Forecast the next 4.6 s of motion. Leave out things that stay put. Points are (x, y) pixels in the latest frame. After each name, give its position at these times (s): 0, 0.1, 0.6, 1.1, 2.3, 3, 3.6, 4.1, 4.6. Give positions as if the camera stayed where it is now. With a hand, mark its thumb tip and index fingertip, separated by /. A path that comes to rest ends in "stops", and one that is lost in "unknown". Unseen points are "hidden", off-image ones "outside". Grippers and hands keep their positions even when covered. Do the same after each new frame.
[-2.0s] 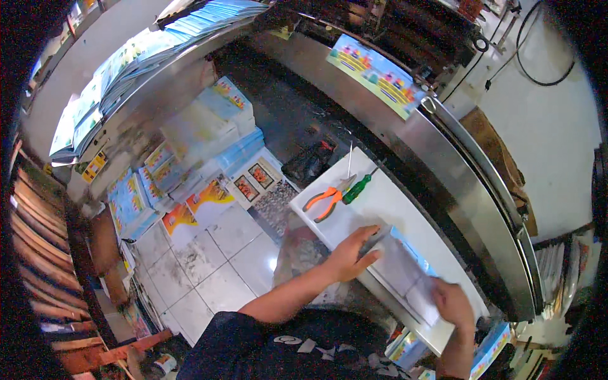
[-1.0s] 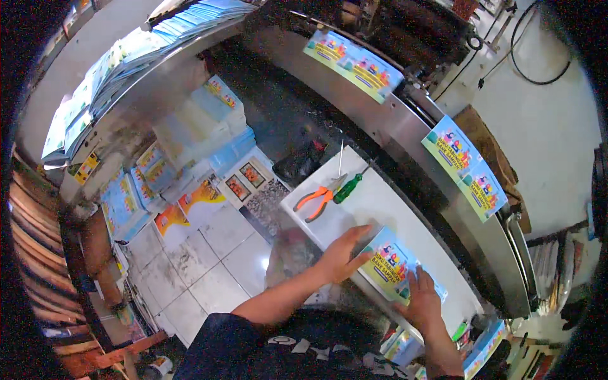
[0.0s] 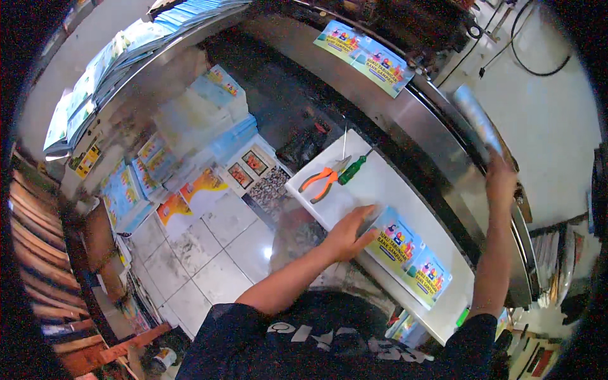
blue and yellow booklet: (481, 123) (470, 152) (364, 47) (364, 47) (364, 47) hidden hidden hidden hidden
blue and yellow booklet: (409, 258) (409, 258) (404, 251) (399, 248) (446, 141) (352, 34) stops
blue and yellow booklet: hidden hidden hidden hidden (411, 256) (464, 113) (505, 112) (456, 138) (456, 138)
right hand: (493, 165)/(492, 148) (469, 178)/(471, 166) (399, 289)/(416, 253) (412, 278)/(420, 251) (422, 184)/(446, 144) (485, 140)/(489, 117) (505, 142)/(506, 117) (409, 259)/(419, 232) (422, 275)/(423, 255)

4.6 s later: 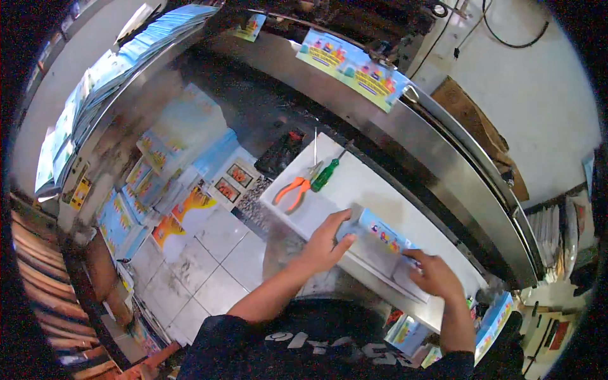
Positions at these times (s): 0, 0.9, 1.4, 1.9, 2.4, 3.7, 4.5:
blue and yellow booklet: (385, 251) (318, 58) (318, 58) (318, 58) (318, 58) hidden hidden
blue and yellow booklet: hidden (391, 256) (386, 251) (440, 190) (441, 138) stops
blue and yellow booklet: hidden hidden hidden (390, 256) (390, 256) (432, 131) (298, 55)
blue and yellow booklet: hidden hidden hidden hidden hidden (394, 255) (382, 245)
right hand: (411, 272)/(411, 251) (427, 218)/(432, 195) (384, 296)/(396, 260) (485, 192)/(486, 181) (427, 211)/(431, 188) (439, 156)/(437, 142) (387, 293)/(395, 262)

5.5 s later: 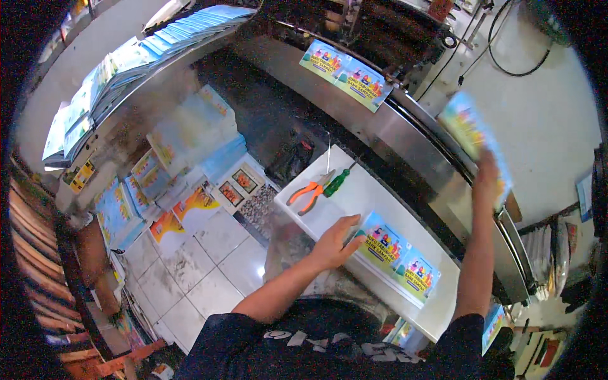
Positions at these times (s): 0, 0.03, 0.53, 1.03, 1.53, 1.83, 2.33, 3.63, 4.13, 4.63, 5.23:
blue and yellow booklet: (477, 147) (464, 153) (336, 71) (336, 71) (336, 71) (336, 71) (336, 71) hidden hidden hidden hidden
blue and yellow booklet: (397, 259) (397, 259) (397, 259) (390, 259) (448, 198) (448, 150) (442, 155) (442, 155) (442, 155) hidden hidden
blue and yellow booklet: hidden hidden hidden hidden hidden hidden hidden (388, 261) (383, 268) (490, 124) (360, 107)
right hand: (478, 173)/(478, 155) (469, 174)/(468, 158) (381, 297)/(393, 269) (382, 301)/(394, 277) (485, 219)/(484, 207) (456, 174)/(457, 154) (378, 304)/(390, 276) (390, 283)/(397, 258) (381, 302)/(390, 275) (498, 165)/(502, 146) (427, 283)/(429, 267)

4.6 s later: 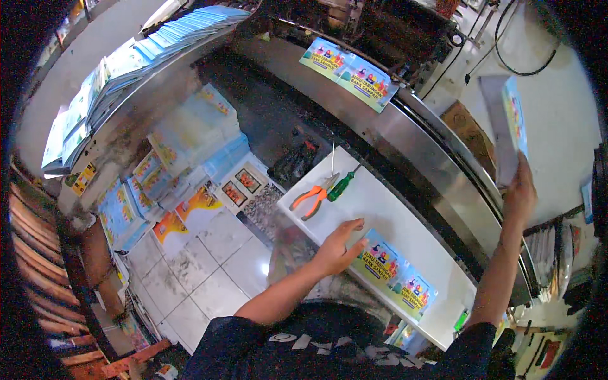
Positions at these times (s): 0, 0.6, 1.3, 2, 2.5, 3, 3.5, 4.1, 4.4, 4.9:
blue and yellow booklet: (506, 131) (373, 108) (373, 108) (373, 108) (373, 108) (373, 108) (373, 108) (373, 108) (373, 108) hidden
blue and yellow booklet: (394, 275) (394, 275) (394, 275) (394, 275) (386, 275) (389, 278) (459, 165) (346, 72) stops
left hand: (363, 243)/(360, 222) (368, 248)/(365, 226) (370, 247)/(367, 225) (361, 243)/(358, 223) (363, 245)/(360, 225) (363, 244)/(362, 225) (362, 242)/(359, 224) (363, 253)/(362, 232) (363, 257)/(364, 234) (364, 259)/(367, 236)
right hand: (513, 174)/(517, 154) (434, 296)/(438, 280) (413, 311)/(428, 283) (378, 311)/(395, 284) (387, 312)/(403, 285) (399, 304)/(408, 286) (457, 190)/(458, 174) (408, 219)/(417, 220) stops

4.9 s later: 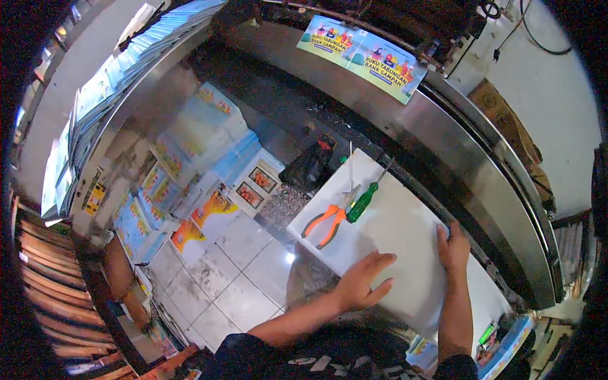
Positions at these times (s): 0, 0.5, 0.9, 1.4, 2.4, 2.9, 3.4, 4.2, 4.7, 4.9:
bunch of blue booklets: hidden hidden hidden hidden hidden hidden (101, 105) (102, 104) (98, 92) (103, 107)
left hand: (389, 283)/(392, 257) (393, 283)/(396, 256) (398, 288)/(402, 263) (402, 291)/(409, 268) (399, 270)/(402, 251) (401, 297)/(410, 281) (177, 260)/(173, 244) (94, 162)/(80, 143) (82, 96)/(91, 98) (90, 95)/(99, 100)
right hand: (440, 226)/(450, 227) (441, 224)/(449, 224) (445, 226)/(455, 224) (445, 227)/(455, 225) (436, 211)/(440, 209) (436, 231)/(444, 226) (417, 181)/(426, 165) (114, 126)/(97, 107) (107, 108)/(107, 89) (101, 126)/(103, 96)

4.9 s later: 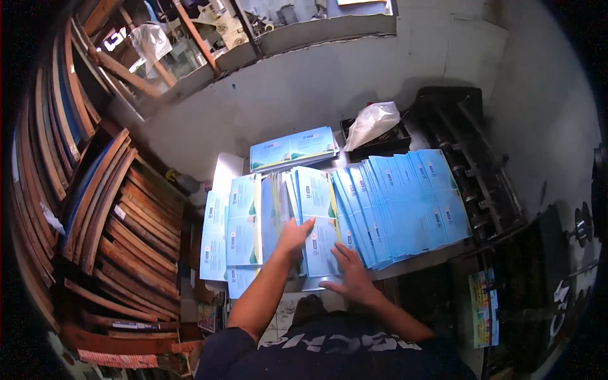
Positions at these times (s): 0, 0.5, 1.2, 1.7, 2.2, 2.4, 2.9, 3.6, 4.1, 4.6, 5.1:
bunch of blue booklets: (315, 220) (327, 214) (325, 215) (314, 218) (316, 217) (321, 216) (319, 217) (402, 183) (431, 189) stops
blue and yellow booklet: hidden hidden (411, 163) (330, 223) (330, 223) (330, 223) hidden hidden hidden hidden hidden
blue and yellow booklet: hidden hidden hidden (350, 201) (394, 157) (377, 200) hidden hidden hidden hidden hidden
thin stack of light blue booklets: (245, 220) (245, 220) (245, 220) (245, 220) (245, 220) (245, 220) (245, 220) (245, 220) (245, 220) (263, 218) (300, 230)
small bunch of blue booklets: hidden hidden hidden hidden hidden hidden hidden (319, 222) (319, 222) (318, 213) (339, 197)
left hand: (310, 213)/(316, 218) (321, 213)/(325, 218) (333, 223)/(308, 199) (324, 216)/(312, 207) (326, 223)/(313, 208) (327, 223)/(313, 207) (316, 215)/(306, 210) (261, 232)/(275, 224) (240, 248)/(228, 236) (268, 237)/(246, 220) (277, 235)/(266, 229)
right hand: (325, 282)/(334, 250) (339, 235)/(351, 216) (431, 183)/(435, 187) (370, 221)/(374, 214) (413, 193)/(416, 187) (396, 212)/(402, 204) (329, 232)/(351, 207) (413, 201)/(420, 178) (399, 220)/(418, 192) (332, 260)/(334, 236) (355, 237)/(355, 234)

